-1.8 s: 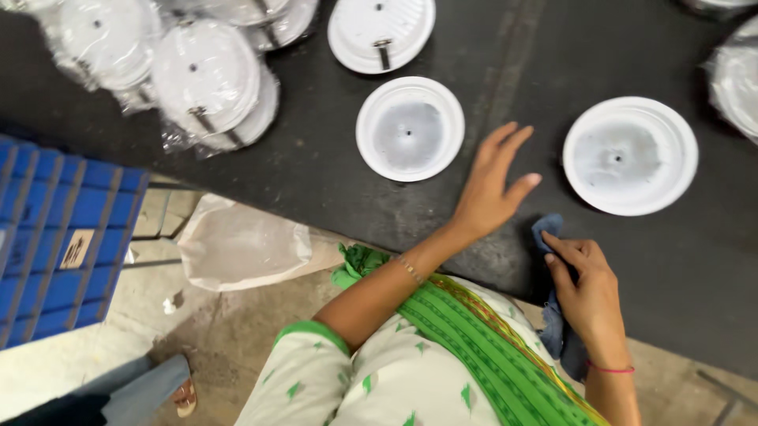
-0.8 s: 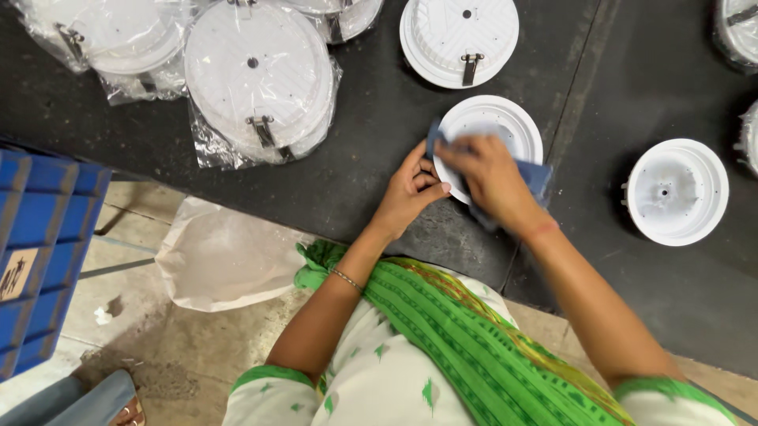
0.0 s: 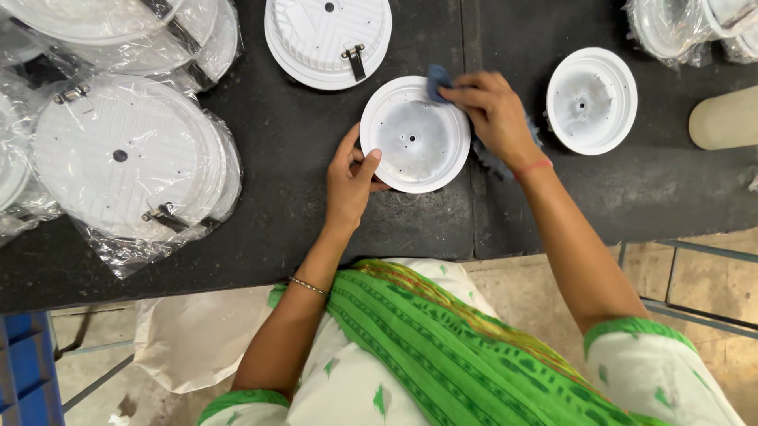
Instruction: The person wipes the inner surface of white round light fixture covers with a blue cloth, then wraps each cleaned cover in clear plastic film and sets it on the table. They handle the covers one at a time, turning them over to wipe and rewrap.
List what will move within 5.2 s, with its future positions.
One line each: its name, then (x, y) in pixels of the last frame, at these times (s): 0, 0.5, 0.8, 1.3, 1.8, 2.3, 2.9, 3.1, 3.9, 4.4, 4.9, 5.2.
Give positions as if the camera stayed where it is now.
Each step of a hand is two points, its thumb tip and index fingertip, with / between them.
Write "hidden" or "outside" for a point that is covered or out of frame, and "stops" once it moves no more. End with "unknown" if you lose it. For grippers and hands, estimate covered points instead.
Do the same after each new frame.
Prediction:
white round light fixture cover: (415, 134) (446, 110) (510, 44) stops
white round light fixture cover: (328, 26) (328, 26) (328, 26) (367, 80) (407, 157) (399, 151) (400, 149) (401, 149) (409, 143) (414, 148) stops
blue cloth: (474, 121) (438, 238) (450, 235) (466, 212) (493, 174) (426, 152) (514, 209) (515, 209) (405, 162) stops
left hand: (380, 152)/(367, 123) (418, 127)/(402, 97) (443, 100)/(424, 48) (381, 140)/(390, 109) (361, 148)/(371, 140) (363, 173)/(343, 133) (361, 177)/(345, 135) (369, 184)/(343, 136) (373, 170)/(352, 131) (375, 168)/(363, 132) stops
right hand: (460, 105)/(443, 92) (442, 241)/(422, 224) (450, 234)/(433, 217) (461, 204)/(450, 185) (496, 149)/(496, 127) (411, 122)/(400, 97) (471, 216)/(435, 204) (477, 195)/(449, 182) (381, 155)/(342, 139) (386, 155)/(348, 133) (382, 154)/(348, 128) (379, 155)/(344, 127)

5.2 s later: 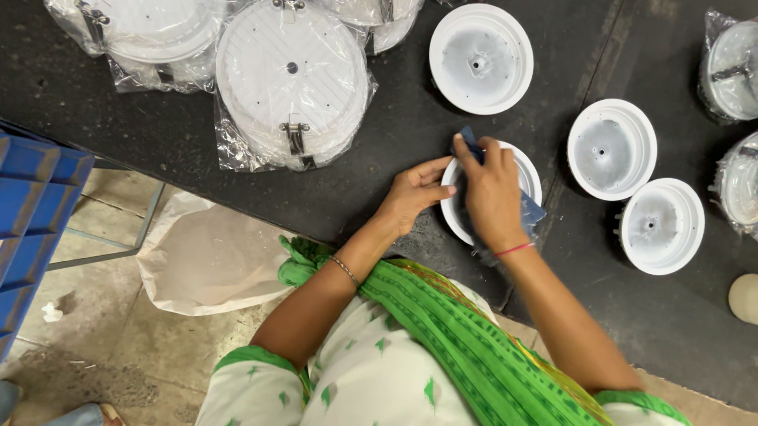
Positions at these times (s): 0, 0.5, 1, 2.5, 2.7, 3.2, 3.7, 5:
white round light fixture cover: (490, 194) (488, 196) (490, 196) (572, 237) (585, 221) (584, 215) stops
white round light fixture cover: (481, 59) (481, 59) (481, 59) (481, 59) (481, 59) (481, 59) (475, 80) (467, 139)
blue cloth: (490, 201) (502, 194) (486, 206) (614, 341) (613, 339) (591, 300) (527, 243) (506, 205)
left hand: (450, 192)/(451, 162) (452, 197)/(456, 164) (442, 187)/(451, 163) (524, 210)/(529, 193) (535, 195)/(540, 178) (512, 169)/(501, 149) (440, 125)/(413, 99) (416, 184)/(419, 132)
right hand: (469, 180)/(455, 142) (507, 162)/(508, 139) (474, 182)/(461, 160) (608, 312)/(610, 292) (607, 309)/(610, 289) (583, 271)/(583, 250) (523, 209)/(521, 187) (474, 214)/(440, 193)

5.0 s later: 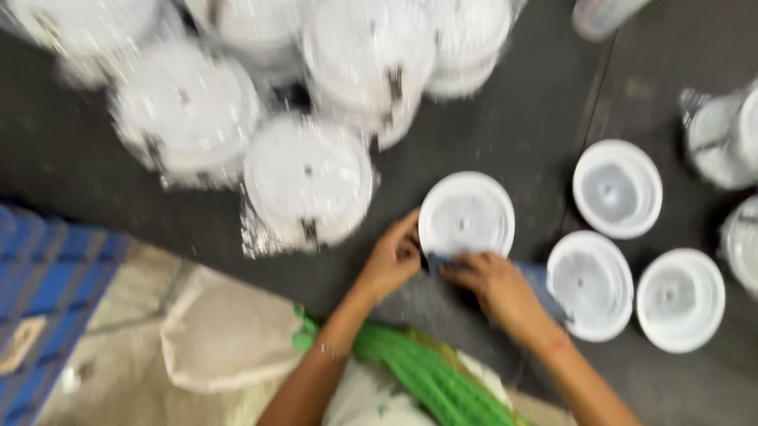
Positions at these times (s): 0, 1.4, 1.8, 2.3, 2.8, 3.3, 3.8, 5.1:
white round light fixture cover: (467, 220) (462, 227) (459, 224) (518, 198) (528, 197) stops
blue cloth: (509, 282) (488, 244) (468, 287) (481, 325) (731, 382) hidden hidden hidden
white woven sack: (231, 331) (231, 331) (231, 331) (231, 331) (231, 331) (231, 331) (231, 331) (253, 305)
left hand: (422, 259)/(423, 211) (416, 224)/(412, 200) (408, 220)/(404, 203) (459, 214)/(450, 187) (458, 258)/(443, 233) (443, 328)/(428, 310) (418, 341)/(407, 322) (294, 331)/(295, 325)
right hand: (479, 290)/(445, 270) (504, 235)/(500, 210) (482, 276)/(478, 251) (518, 340)/(526, 318) outside (724, 257)/(738, 253) unknown

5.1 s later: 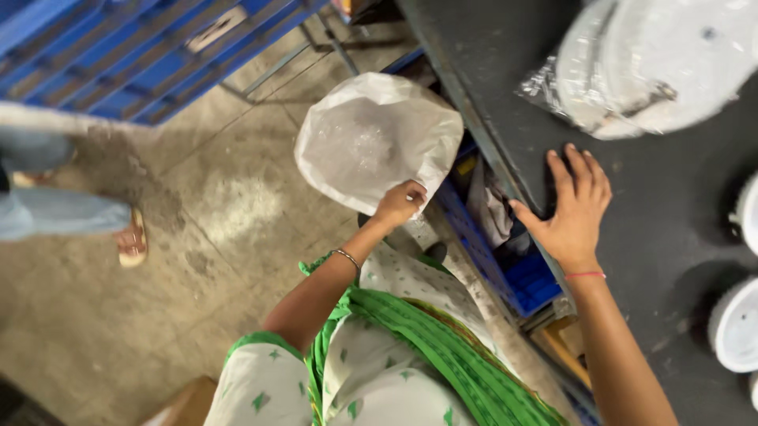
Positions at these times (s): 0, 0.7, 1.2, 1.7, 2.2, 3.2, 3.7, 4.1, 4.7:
white woven sack: (377, 148) (380, 132) (344, 131) stops
left hand: (428, 196)/(430, 192) (427, 224)/(425, 216) (528, 366)/(523, 358) outside outside outside outside outside outside
right hand: (510, 203)/(550, 153) (469, 262)/(485, 235) outside outside outside outside outside outside outside

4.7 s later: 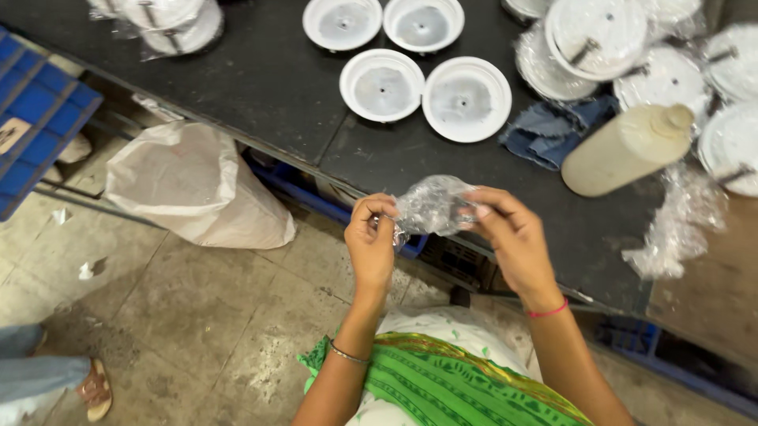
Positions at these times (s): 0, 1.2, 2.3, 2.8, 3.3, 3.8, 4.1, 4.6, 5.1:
clear plastic bag: (685, 213) (689, 224) (630, 199) (430, 200) (298, 202) (296, 178) (292, 141) (272, 85) (251, 63)
left hand: (395, 214)/(397, 210) (645, 250)/(656, 238) (603, 145)/(597, 140) (375, 203)/(354, 179) (224, 207)/(236, 210) (234, 167)/(238, 171) (232, 110)/(226, 113) (325, 129)/(311, 81) (294, 98)/(304, 61)
right hand: (478, 212)/(471, 194) (590, 313)/(610, 298) (668, 226)/(674, 199) (491, 163)/(499, 159) (360, 186)/(356, 188) (323, 203)/(299, 142) (335, 187)/(317, 96) (321, 137)/(323, 85) (375, 118)/(367, 103)

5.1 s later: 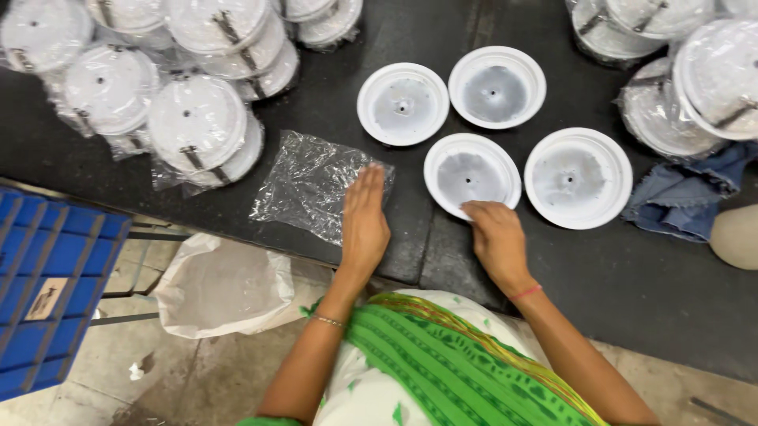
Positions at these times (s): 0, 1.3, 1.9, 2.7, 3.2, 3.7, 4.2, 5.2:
white round light fixture cover: (471, 176) (427, 208) (416, 209) (431, 247) (438, 256) (430, 256) (436, 257) (440, 262)
clear plastic bag: (317, 186) (427, 212) (431, 220) (440, 221) (447, 232) (438, 236) (439, 242) (444, 247)
left hand: (371, 210)/(378, 170) (502, 258)/(517, 220) (430, 281)/(446, 213) (418, 195)/(429, 191) (422, 183)/(438, 188) (423, 191)/(437, 196) (432, 214)/(431, 203) (445, 227)/(444, 195)
right hand: (477, 221)/(466, 207) (489, 219)/(477, 212) (472, 227)/(481, 223) (493, 207)/(485, 203) (471, 233)/(456, 214) (462, 238)/(442, 210) (450, 231)/(439, 207) (455, 230)/(444, 216)

